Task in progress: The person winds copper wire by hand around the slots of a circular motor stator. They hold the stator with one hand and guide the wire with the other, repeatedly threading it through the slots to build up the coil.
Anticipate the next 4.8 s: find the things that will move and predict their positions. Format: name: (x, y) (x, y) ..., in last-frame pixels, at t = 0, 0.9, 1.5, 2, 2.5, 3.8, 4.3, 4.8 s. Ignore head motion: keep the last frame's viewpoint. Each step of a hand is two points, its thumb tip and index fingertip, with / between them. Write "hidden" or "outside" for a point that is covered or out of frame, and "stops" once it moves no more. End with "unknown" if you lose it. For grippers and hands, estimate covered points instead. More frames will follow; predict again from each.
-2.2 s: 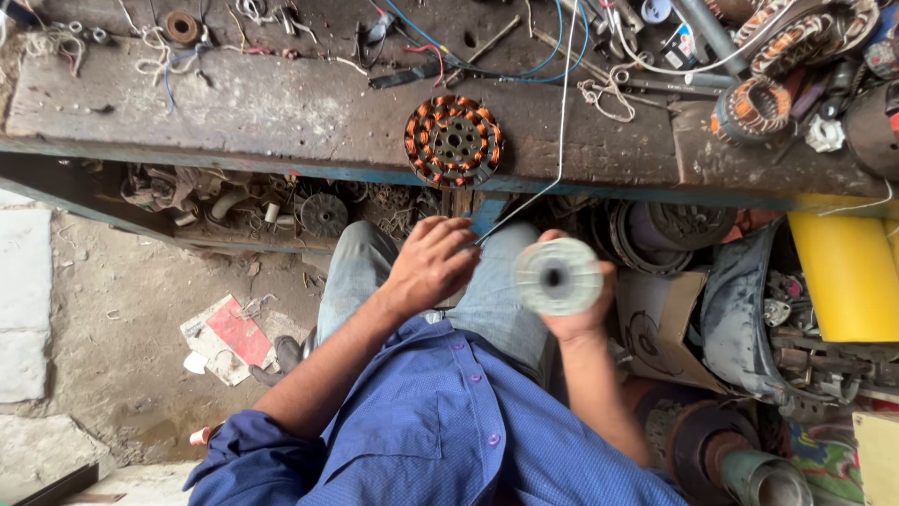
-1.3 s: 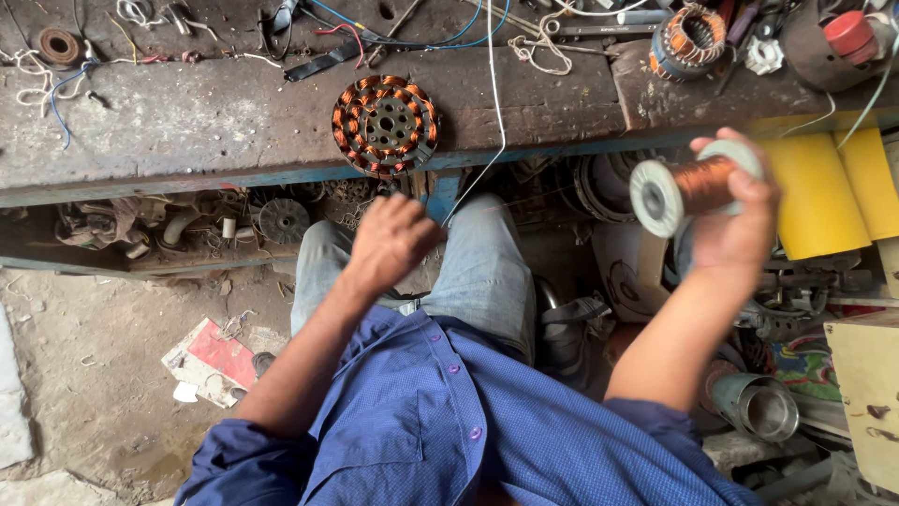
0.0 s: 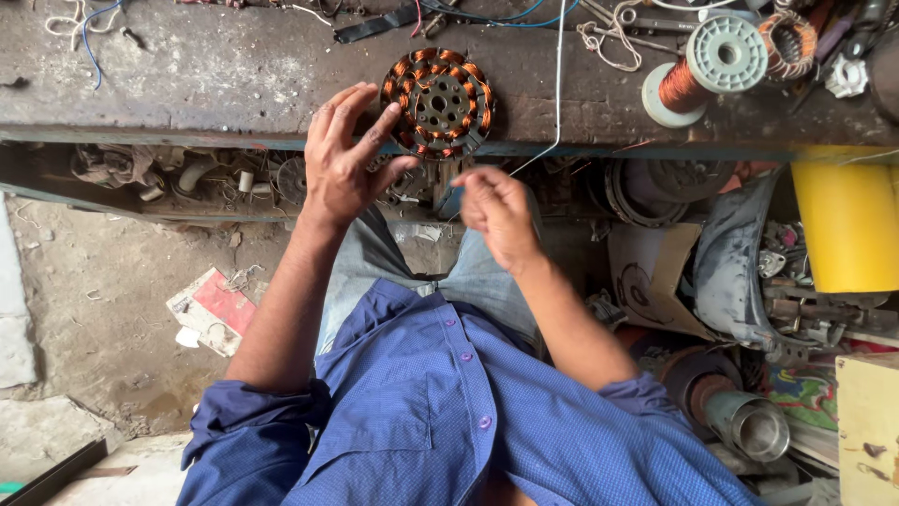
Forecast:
thin copper wire strand: (503, 176) (466, 167) (452, 166) (424, 176) (456, 181) (432, 167) (478, 170) (441, 178)
left hand: (419, 163)/(398, 103) (417, 155)/(394, 100) (419, 152)/(396, 97) (419, 153)/(394, 99) (419, 155)/(394, 100) (422, 154)/(397, 102) (422, 156)/(397, 103) (437, 168)/(395, 102)
right hand: (472, 177)/(455, 185) (497, 187)/(477, 189) (463, 179)/(441, 179) (435, 177)/(420, 196) (456, 196)/(455, 216) (454, 176)/(435, 173) (496, 169)/(480, 179) (462, 186)/(438, 197)

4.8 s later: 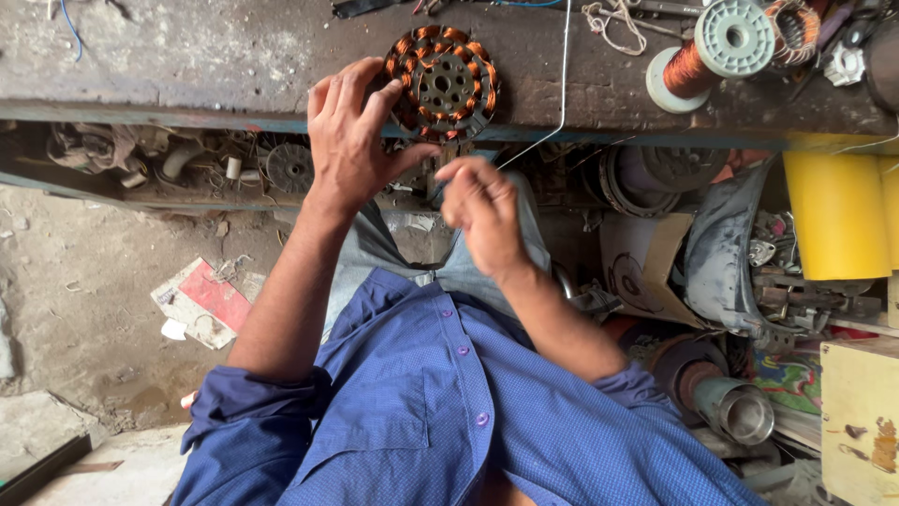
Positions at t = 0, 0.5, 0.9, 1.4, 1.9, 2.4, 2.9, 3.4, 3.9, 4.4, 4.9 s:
thin copper wire strand: (444, 162) hidden hidden hidden (466, 135) (432, 166) (434, 167) (435, 168) (491, 161) (459, 197) (453, 161)
left hand: (439, 151)/(397, 79) (431, 165)/(414, 141) (473, 158)/(481, 160) (499, 167)/(494, 191) (445, 179)/(424, 141) (427, 142)/(421, 102) (430, 150)/(424, 101) stops
right hand: (465, 171)/(441, 181) (419, 205)/(418, 209) (468, 212)/(461, 210) (508, 161)/(498, 152) (489, 159)/(478, 150) (443, 182)/(431, 175) (433, 179)/(423, 165) (445, 189)/(431, 175) (530, 180)/(511, 172) (497, 224)/(477, 220) (461, 200)/(452, 171)

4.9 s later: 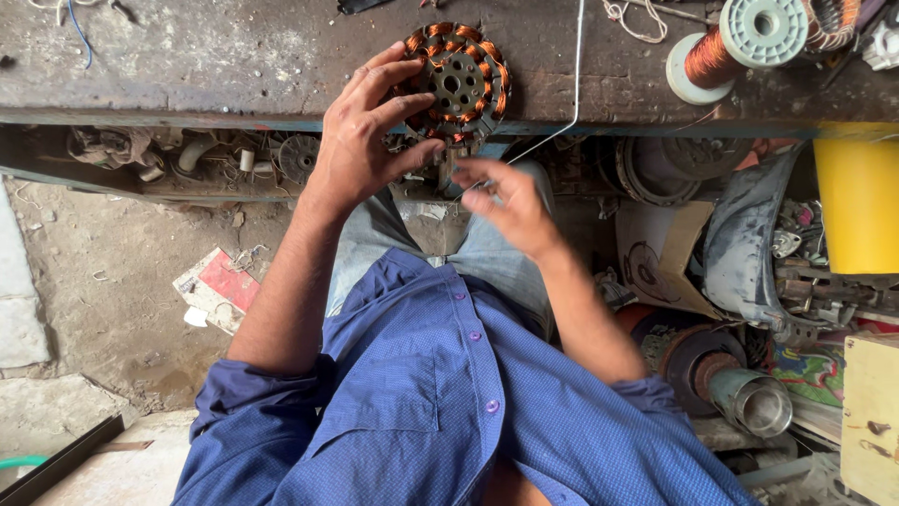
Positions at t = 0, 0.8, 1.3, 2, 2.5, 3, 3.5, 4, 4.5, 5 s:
thin copper wire strand: (458, 159) (457, 168) (487, 160) (414, 194) (444, 151) (448, 152) (469, 156) (449, 169) (436, 171) (458, 149)
right hand: (467, 197)/(457, 169) (464, 181)/(455, 184) (512, 176)/(503, 169) (424, 214)/(411, 205) (460, 170)/(442, 156) (455, 170)/(441, 172) (491, 175)/(472, 168) (464, 196)/(444, 186) (438, 206)/(431, 177) (476, 163)/(460, 157)

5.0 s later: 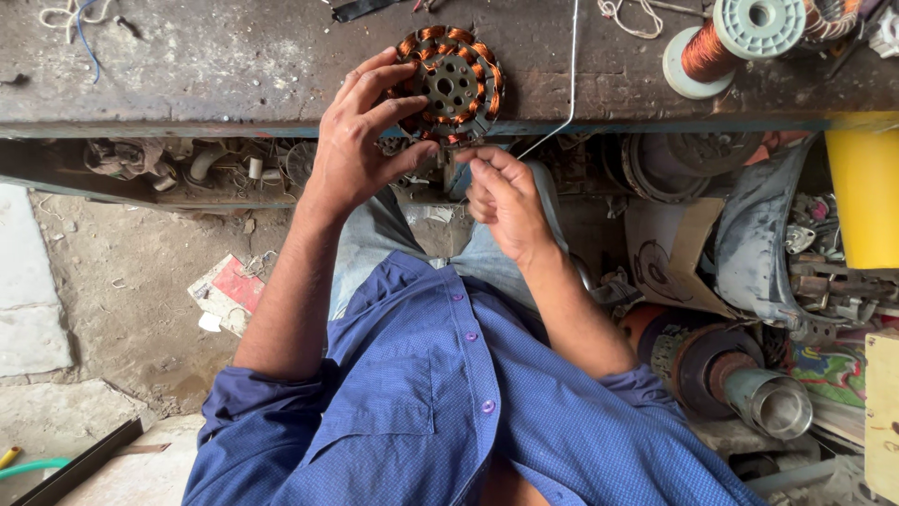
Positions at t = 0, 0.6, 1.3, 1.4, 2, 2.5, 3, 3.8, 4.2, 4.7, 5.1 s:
thin copper wire strand: (458, 152) (456, 145) (449, 160) (452, 156) (453, 162) (459, 170) (458, 171) (449, 158) (452, 159) (446, 154) (489, 170)
left hand: (432, 150)/(423, 101) (433, 151)/(422, 102) (432, 147)/(424, 100) (434, 146)/(425, 99) (412, 451)/(459, 410) outside (602, 494)/(625, 481) (565, 467)/(593, 453) (526, 468)/(565, 452) (423, 136)/(403, 87) (423, 134)/(408, 81)
right hand: (477, 165)/(461, 160) (475, 157)/(458, 147) (456, 185)/(449, 166) (457, 187)/(454, 159) (463, 186)/(454, 181) (471, 189)/(461, 184) (470, 191)/(461, 186) (464, 188)/(452, 169) (467, 175)/(457, 167) (456, 166)/(448, 163) (511, 188)/(502, 188)

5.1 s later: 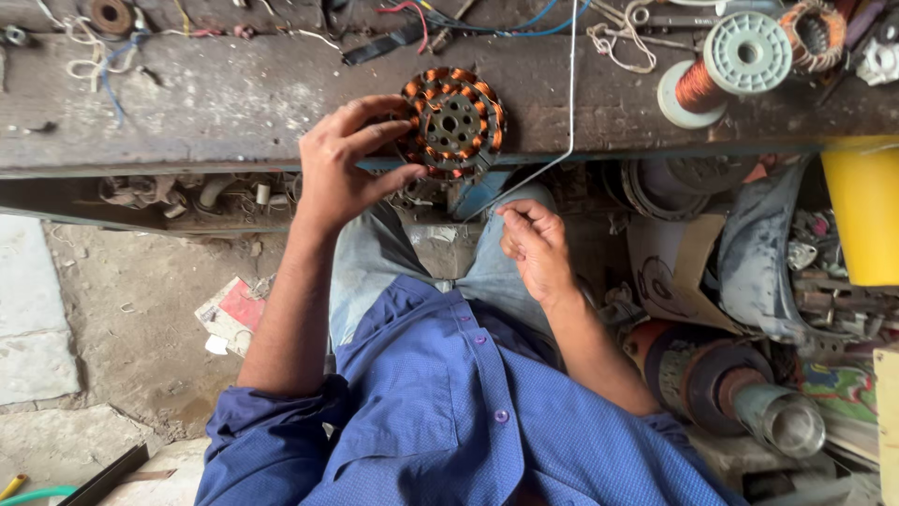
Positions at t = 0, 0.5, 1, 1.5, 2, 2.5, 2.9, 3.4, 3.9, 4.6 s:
thin copper wire strand: (487, 198) (472, 198) (439, 192) (462, 181) (482, 179) (434, 203) (451, 220) (479, 208) (462, 232) (445, 208)
left hand: (423, 170)/(409, 122) (422, 172)/(403, 119) (417, 174)/(394, 123) (420, 173)/(399, 122) (420, 174)/(397, 122) (421, 178)/(398, 127) (420, 179)/(399, 128) (434, 188)/(424, 117) (442, 194)/(423, 120) (432, 185)/(416, 124)
right hand: (510, 215)/(501, 215) (491, 222)/(481, 218) (439, 219)/(430, 199) (475, 194)/(466, 194) (492, 193)/(488, 199) (431, 215)/(425, 222) (452, 232)/(448, 236) (506, 236)/(506, 241) (484, 300)/(483, 307) (455, 198)/(434, 214)

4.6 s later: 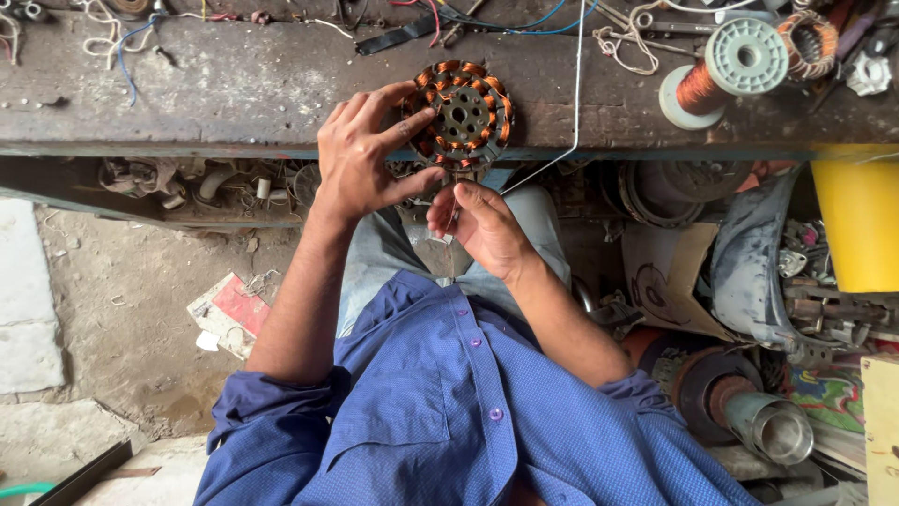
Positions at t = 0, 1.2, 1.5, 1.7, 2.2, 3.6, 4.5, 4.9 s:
thin copper wire strand: (455, 197) (489, 192) (436, 211) (441, 204) (461, 172) (480, 175) (443, 186) (465, 183)
right hand: (465, 187)/(444, 202) (501, 220)/(491, 213) (440, 236)/(426, 234) (443, 235)/(431, 224) (468, 180)/(452, 173) (496, 192)/(483, 186) (453, 214)/(441, 192) (481, 203)/(467, 189)

